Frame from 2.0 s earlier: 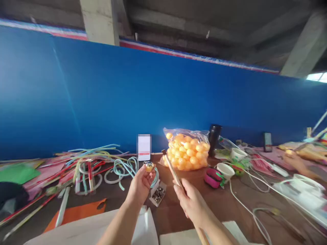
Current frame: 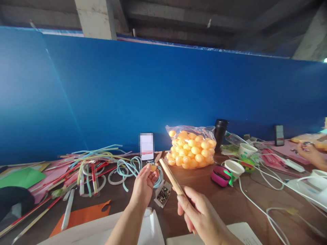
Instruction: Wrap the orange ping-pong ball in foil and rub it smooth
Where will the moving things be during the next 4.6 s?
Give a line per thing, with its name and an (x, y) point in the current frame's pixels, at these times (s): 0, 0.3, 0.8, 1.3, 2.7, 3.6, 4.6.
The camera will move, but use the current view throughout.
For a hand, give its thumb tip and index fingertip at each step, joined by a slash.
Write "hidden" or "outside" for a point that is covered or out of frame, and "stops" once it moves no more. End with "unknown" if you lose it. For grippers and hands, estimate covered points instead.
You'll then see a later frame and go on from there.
left hand: (152, 165)/(152, 166) (150, 165)/(152, 165) (149, 165)/(151, 165) (149, 164)/(152, 164) (151, 164)/(151, 158) (156, 167)/(152, 157) unknown
right hand: (178, 193)/(180, 208) (179, 192)/(182, 207) (176, 196)/(175, 206) (178, 194)/(179, 209) (177, 195)/(173, 199) (177, 195)/(173, 200) (178, 196)/(178, 207)

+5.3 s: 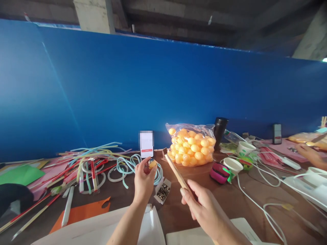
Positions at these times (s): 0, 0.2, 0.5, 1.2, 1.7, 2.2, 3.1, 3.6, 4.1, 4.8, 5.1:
orange ping-pong ball partly covered in silver metal: (152, 164) (150, 164) (151, 164) (153, 164) (153, 164) (154, 165) (161, 165) (162, 164) (164, 164) (167, 166) (167, 165)
small hammer with wooden handle: (181, 180) (185, 182) (184, 187) (173, 174) (173, 174) (173, 174) hidden hidden hidden hidden hidden
left hand: (156, 166)/(150, 158) (154, 165)/(148, 159) (155, 164)/(148, 158) (157, 166)/(151, 158) (156, 166)/(151, 158) (157, 166)/(151, 159) (161, 167)/(160, 155) (157, 163)/(163, 164) (161, 166)/(164, 162) (164, 168)/(166, 162) (165, 169)/(166, 162)
right hand: (182, 188)/(184, 198) (189, 189)/(187, 192) (189, 197)/(188, 198) (170, 185)/(165, 187) (165, 189)/(163, 186) (167, 185)/(165, 186) (175, 167)/(174, 169) (176, 166)/(175, 172) (172, 169)/(171, 168) stops

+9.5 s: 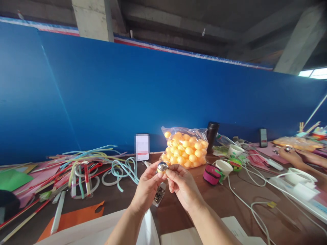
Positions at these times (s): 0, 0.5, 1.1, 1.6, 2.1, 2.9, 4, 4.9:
orange ping-pong ball partly covered in silver metal: (162, 168) (163, 168) (155, 164) (148, 164) (149, 164) stops
small hammer with wooden handle: hidden hidden (182, 200) (178, 187) (173, 185) (173, 185) (173, 185) (176, 183)
left hand: (161, 172)/(161, 162) (163, 173)/(163, 162) (153, 167)/(154, 161) (147, 166)/(147, 162) (149, 166)/(148, 162) (151, 167)/(150, 162) stops
right hand: (167, 170)/(169, 171) (169, 170)/(169, 172) (171, 183)/(175, 182) (179, 190)/(177, 193) (173, 187)/(173, 201) (172, 187)/(171, 199) (172, 189)/(170, 199) (175, 186)/(173, 198)

